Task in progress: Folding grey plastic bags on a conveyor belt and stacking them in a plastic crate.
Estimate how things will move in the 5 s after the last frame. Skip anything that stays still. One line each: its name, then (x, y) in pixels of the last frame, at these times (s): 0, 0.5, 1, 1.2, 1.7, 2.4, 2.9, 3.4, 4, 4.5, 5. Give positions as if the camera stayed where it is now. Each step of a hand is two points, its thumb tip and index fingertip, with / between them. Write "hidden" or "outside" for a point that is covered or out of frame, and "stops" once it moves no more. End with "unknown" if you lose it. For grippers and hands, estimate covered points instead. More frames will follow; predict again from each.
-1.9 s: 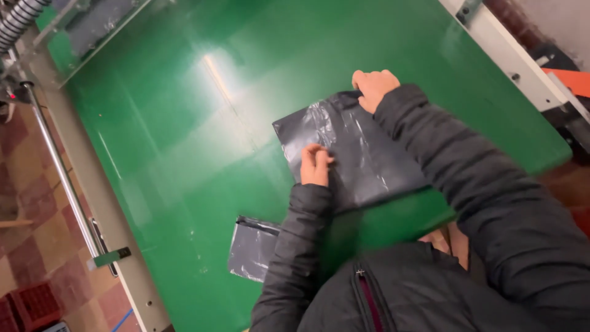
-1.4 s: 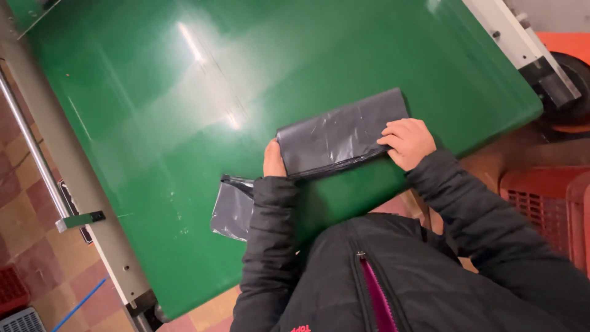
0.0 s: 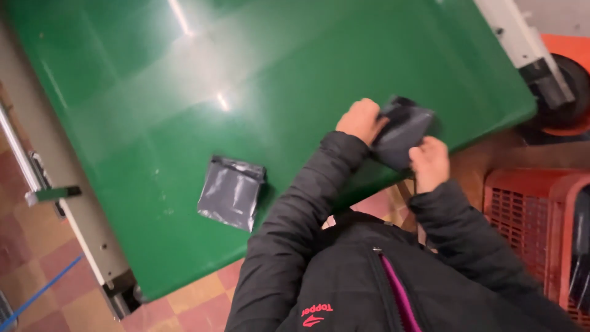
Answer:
grey plastic bag: (403, 134) (312, 166) (260, 146) (262, 146) (262, 166) (525, 273) (584, 292) (573, 301) hidden hidden hidden
grey plastic bag: (232, 193) (234, 185) (241, 164) (245, 160) (256, 173) (529, 278) hidden hidden hidden hidden hidden
grey plastic bag: hidden hidden hidden hidden hidden hidden hidden hidden (181, 233) (137, 202) (78, 200)
left hand: (386, 119)/(374, 114) (247, 172)/(241, 165) (218, 136)/(225, 139) (238, 137)/(228, 133) (248, 173)/(243, 160) (431, 262)/(441, 256) (484, 291)/(477, 277) (505, 316)/(511, 299) (409, 324)/(413, 301) (200, 273)/(176, 253) (131, 268)/(130, 261)
right hand: (414, 151)/(422, 139) (331, 161)/(337, 138) (277, 137)/(285, 124) (277, 138)/(286, 128) (269, 169)/(259, 126) (534, 290)/(549, 296) (564, 291)/outside (540, 288)/(558, 273) (562, 291)/(563, 283) (257, 252)/(225, 243) (248, 219)/(248, 214)

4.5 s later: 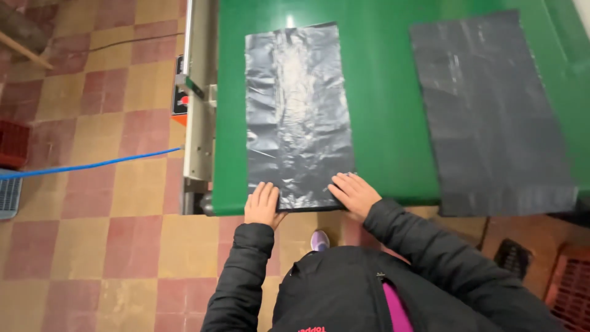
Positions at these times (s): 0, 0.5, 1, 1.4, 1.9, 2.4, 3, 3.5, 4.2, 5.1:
grey plastic bag: (299, 118) (287, 92) (295, 78) (295, 61) (294, 64) (309, 79) (322, 92) (340, 108) (316, 98) (316, 98)
grey plastic bag: (493, 115) (493, 115) (493, 115) (493, 115) (493, 115) (493, 115) (493, 115) (493, 115) (492, 49) (444, 47)
left hand: (285, 213)/(276, 187) (261, 174)/(260, 170) (253, 74)/(252, 71) (253, 60)/(245, 55) (235, 94)/(261, 88) (318, 106)/(313, 81) (298, 147)/(296, 144) (319, 105)/(304, 113) (453, 146)/(470, 135) (384, 35)/(378, 30)
right hand: (346, 206)/(329, 186) (364, 166)/(362, 164) (317, 45)/(318, 41) (317, 55)/(319, 45) (332, 79)/(324, 72) (297, 98)/(302, 71) (308, 143)/(301, 125) (361, 138)/(360, 143) (477, 179)/(477, 171) (459, 24)/(470, 2)

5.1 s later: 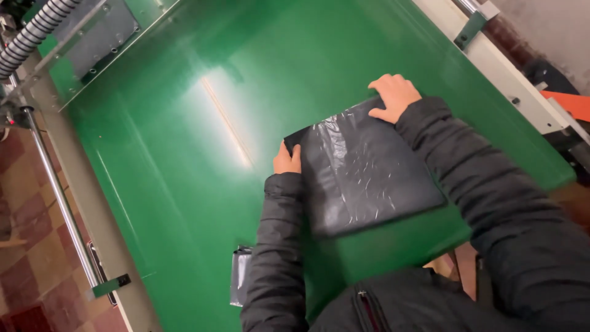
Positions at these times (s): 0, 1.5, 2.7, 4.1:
grey plastic bag: (242, 275) (242, 275) (258, 283) hidden
grey plastic bag: (364, 168) (378, 178) (304, 217) (465, 300)
left hand: (298, 146)/(289, 139) (370, 245)/(368, 238) (242, 276)/(223, 270) outside/(332, 325)
right hand: (371, 112)/(371, 87) (379, 259)/(363, 247) (274, 278)/(279, 255) outside

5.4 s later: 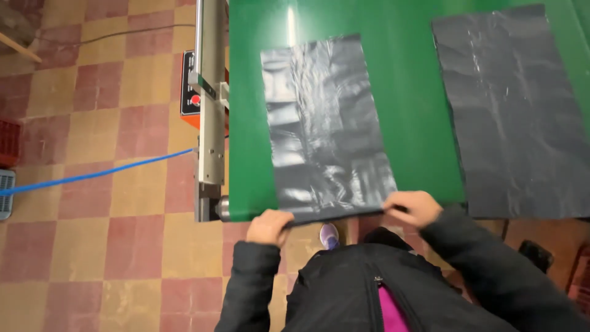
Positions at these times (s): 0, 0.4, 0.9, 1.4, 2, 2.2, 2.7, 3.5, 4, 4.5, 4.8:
grey plastic bag: (326, 131) (335, 107) (331, 84) (328, 79) (325, 97) (336, 103) (347, 100) (363, 117) (366, 81) stops
grey plastic bag: (516, 115) (516, 115) (516, 115) (516, 115) (516, 115) (516, 115) (516, 115) (516, 115) (536, 42) (506, 29) (493, 35)
left hand: (288, 228)/(291, 217) (277, 87)/(278, 89) (280, 74)/(275, 77) (325, 81)/(323, 77) (278, 98)/(271, 89) (337, 113)/(334, 87) (307, 133)/(303, 133) (351, 106)/(334, 97) (478, 137)/(482, 129) (418, 26)/(417, 21) (403, 37)/(395, 36)
right hand: (391, 213)/(388, 208) (389, 78)/(388, 71) (361, 41)/(362, 39) (351, 52)/(350, 44) (355, 123)/(353, 109) (322, 112)/(326, 85) (332, 142)/(325, 116) (412, 173)/(399, 176) (491, 172)/(488, 165) (517, 49)/(521, 43) (504, 27)/(520, 14)

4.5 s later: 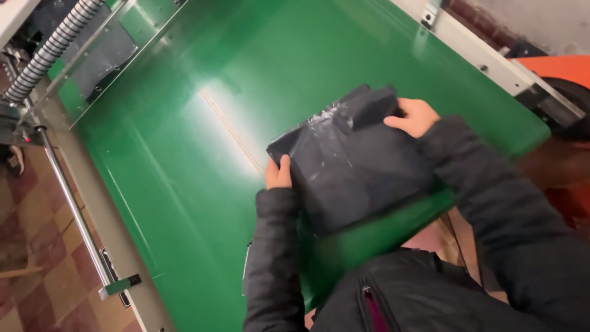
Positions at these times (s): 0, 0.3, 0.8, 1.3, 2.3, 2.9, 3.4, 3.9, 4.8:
grey plastic bag: (248, 267) (248, 267) (248, 267) (248, 267) (248, 267) (281, 288) (280, 264) (375, 305) hidden
grey plastic bag: (350, 161) (355, 165) (348, 167) (357, 166) (398, 174) (317, 238) (301, 236) (336, 263) (503, 251)
left hand: (285, 156)/(283, 148) (286, 151)/(281, 150) (326, 165)/(326, 162) (308, 195)/(297, 182) (369, 175)/(354, 177) (266, 277)/(255, 275) (270, 249)/(255, 251) (359, 302)/(363, 296) (401, 293)/(402, 287)
right hand: (388, 121)/(389, 109) (364, 104)/(369, 84) (350, 110)/(346, 103) (404, 177)/(397, 173) (415, 193)/(404, 185) (312, 266)/(313, 241) (290, 259)/(298, 235) (390, 306)/(384, 281) (544, 296)/(546, 303)

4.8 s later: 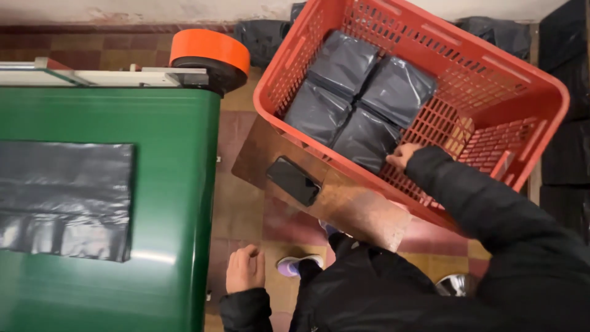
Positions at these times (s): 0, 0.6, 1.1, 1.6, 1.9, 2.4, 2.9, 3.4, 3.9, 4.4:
grey plastic bag: (367, 140) (378, 103) hidden hidden hidden hidden hidden hidden hidden hidden
grey plastic bag: hidden outside outside outside outside outside outside outside outside (160, 299)
left hand: (263, 253)/(256, 250) (260, 289)/(252, 287) outside outside outside outside outside outside outside (153, 304)/(169, 296)
right hand: (386, 155)/(395, 156) (354, 139)/(342, 121) (270, 307)/(239, 304) (255, 312)/(246, 316) (125, 305)/(119, 306) (91, 287)/(90, 284) (107, 292)/(100, 291) (161, 316)/(151, 326) outside (194, 265)/(193, 265)

